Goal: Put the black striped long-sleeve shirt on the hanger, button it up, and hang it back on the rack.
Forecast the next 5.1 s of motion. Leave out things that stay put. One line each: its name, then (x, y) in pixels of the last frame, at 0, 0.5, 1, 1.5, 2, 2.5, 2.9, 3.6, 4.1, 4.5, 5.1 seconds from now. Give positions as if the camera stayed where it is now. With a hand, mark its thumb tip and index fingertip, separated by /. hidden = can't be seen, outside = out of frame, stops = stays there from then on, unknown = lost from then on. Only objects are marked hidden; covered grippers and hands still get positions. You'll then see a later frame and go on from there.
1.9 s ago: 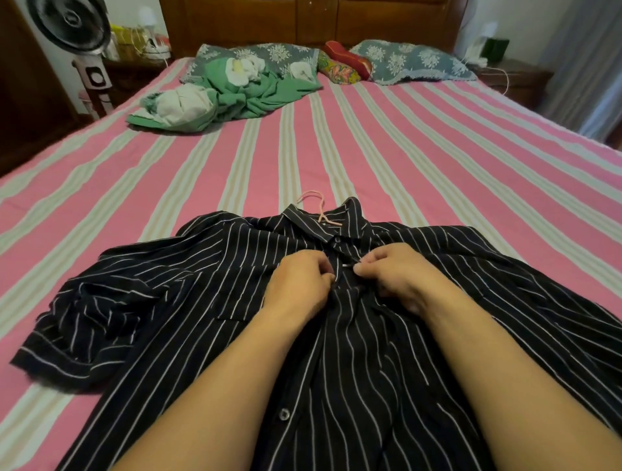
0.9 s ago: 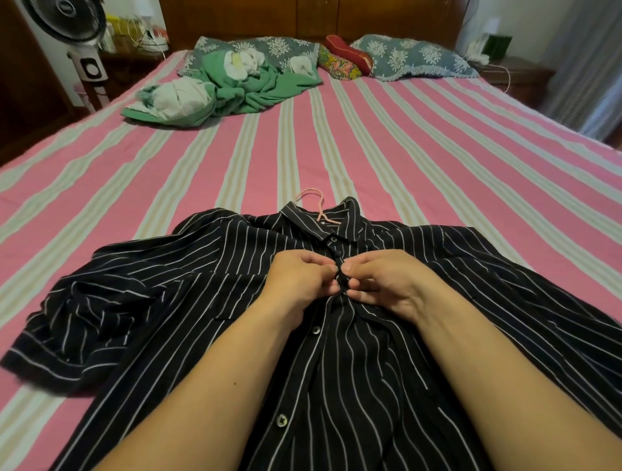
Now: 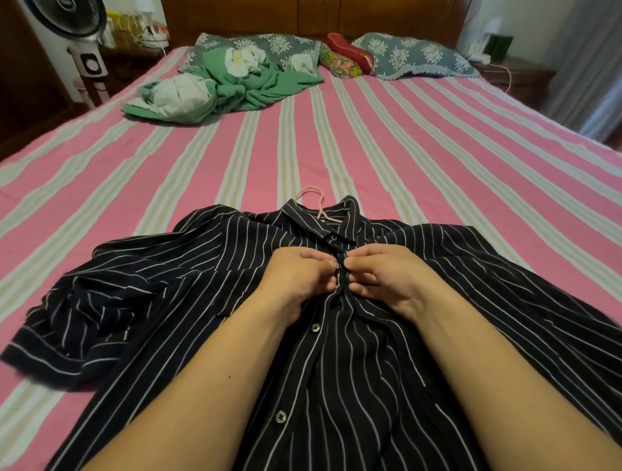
black striped shirt: (335, 350) (335, 350) (335, 350) (333, 352) (340, 398) (362, 444) (380, 433) (362, 435) (345, 380) (350, 388) (350, 389)
left hand: (332, 270)/(336, 268) (329, 267)/(335, 266) (328, 266)/(327, 263) (331, 271)/(338, 268) (328, 401)/(301, 331) outside/(258, 465) outside/(373, 444) (349, 417)/(359, 383) (335, 345)/(339, 331) (344, 351)/(345, 351) (338, 355)/(341, 350)
right hand: (343, 266)/(343, 260) (347, 272)/(337, 263) (344, 271)/(334, 262) (336, 268)/(335, 274) (380, 363)/(388, 304) (456, 431)/(483, 419) (492, 458)/(487, 448) outside (342, 360)/(361, 341) (364, 338)/(360, 334) (345, 349)/(351, 337)

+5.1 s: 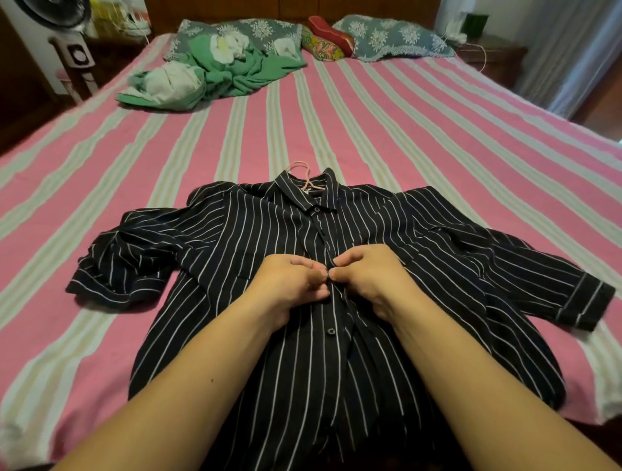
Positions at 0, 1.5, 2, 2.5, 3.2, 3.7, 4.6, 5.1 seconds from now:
black striped shirt: (332, 303) (333, 304) (332, 304) (331, 309) (340, 317) (336, 315) (331, 310) (331, 313)
left hand: (323, 280)/(325, 276) (314, 280)/(307, 265) (311, 284)/(301, 268) (308, 293)/(310, 284) (329, 325)/(328, 324) (326, 318)/(330, 318) (327, 322)/(328, 320) (320, 311)/(324, 313)
right hand: (328, 275)/(332, 265) (326, 275)/(329, 278) (324, 276)/(321, 270) (355, 271)/(363, 277) (369, 327)/(381, 335) (339, 302)/(340, 315) (330, 324)/(335, 326) (343, 328)/(333, 320)

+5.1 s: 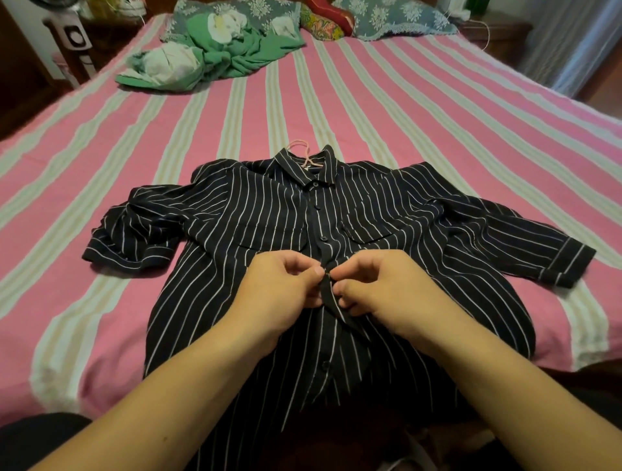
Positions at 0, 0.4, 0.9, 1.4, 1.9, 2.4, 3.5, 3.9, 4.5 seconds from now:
black striped shirt: (328, 272) (329, 271) (331, 269) (331, 292) (341, 300) (341, 292) (342, 297) stops
left hand: (319, 272)/(323, 272) (323, 273)/(314, 269) (322, 274)/(310, 273) (322, 351)/(318, 355) (330, 370)/(334, 378) (351, 355)/(352, 361) (345, 390)/(353, 389) (354, 358)/(360, 378) (343, 380)/(324, 375)
right hand: (340, 286)/(330, 278) (333, 284)/(328, 278) (340, 279)/(341, 286) (362, 344)/(398, 340) (441, 295)/(423, 290) (410, 347)/(411, 343) (353, 388)/(357, 383) (366, 405)/(346, 379) (357, 387)/(347, 373)

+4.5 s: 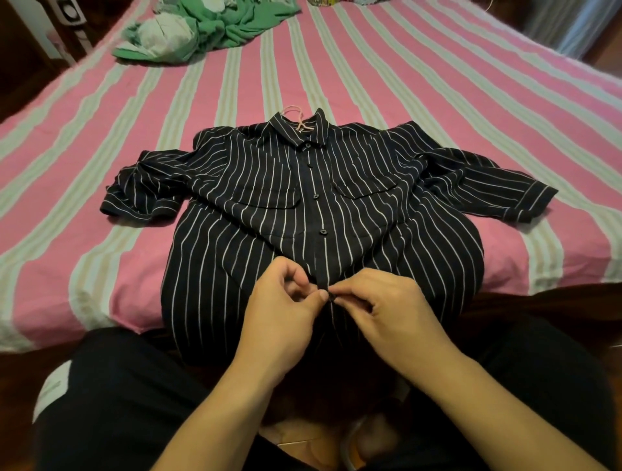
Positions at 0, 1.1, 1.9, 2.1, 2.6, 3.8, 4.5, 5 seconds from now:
black striped shirt: (322, 228) (312, 198) (310, 167) (311, 174) (309, 163) (303, 161) (301, 155) (298, 154)
pink clothes hanger: (301, 123) (304, 113) (301, 80) stops
left hand: (324, 293)/(307, 286) (259, 132)/(263, 123) (276, 121)/(265, 113) (295, 144)/(285, 138) (311, 216)/(307, 204) (304, 206)/(310, 205) (306, 191)/(307, 189) (303, 193)/(308, 186)
right hand: (335, 298)/(327, 287) (361, 118)/(360, 118) (341, 101)/(343, 90) (314, 131)/(319, 119) (308, 222)/(329, 210) (309, 209)/(322, 208) (305, 183)/(313, 184) (314, 184)/(303, 186)

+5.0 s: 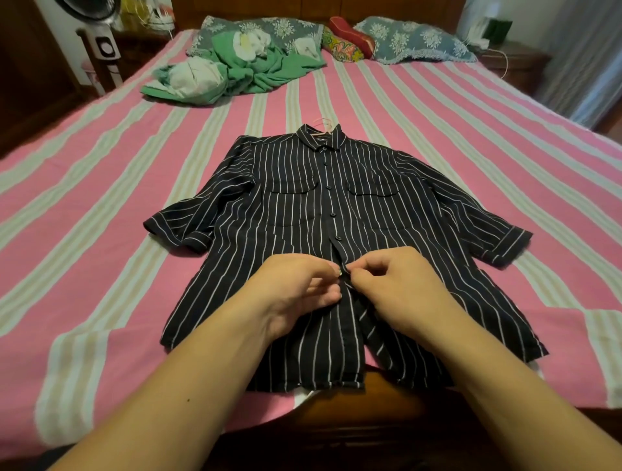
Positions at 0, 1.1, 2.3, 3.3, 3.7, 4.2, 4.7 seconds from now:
black striped shirt: (335, 235) (325, 238) (299, 250) (341, 273) (339, 254) (358, 241) (358, 239)
left hand: (337, 280)/(344, 273) (323, 272)/(324, 269) (370, 321)/(360, 329) outside/(366, 459) (516, 304)/(519, 305) (501, 237)/(497, 229) (401, 213)/(409, 211)
right hand: (353, 272)/(339, 275) (335, 279)/(333, 271) (374, 402)/(385, 353) (496, 335)/(470, 335) (579, 278)/(552, 241) (534, 232)/(517, 224) (421, 187)/(421, 184)

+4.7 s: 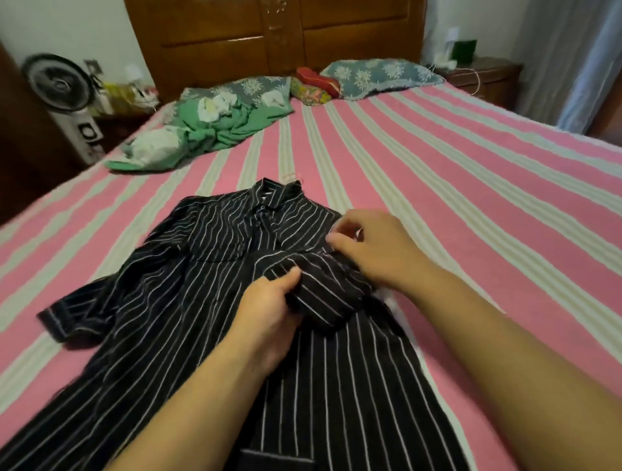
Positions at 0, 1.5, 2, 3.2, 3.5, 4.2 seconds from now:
black striped shirt: (253, 311) (243, 300) (241, 296) (228, 327) (214, 334) (171, 358)
left hand: (304, 272)/(318, 268) (305, 266)/(308, 275) (298, 268)/(314, 270) (67, 334)/(69, 302) (31, 289)/(45, 289) outside/(211, 388)
right hand: (325, 238)/(330, 234) (309, 268)/(312, 270) (314, 264)/(304, 259) (282, 343)/(283, 309) (284, 350)/(281, 305) (160, 342)/(182, 344)

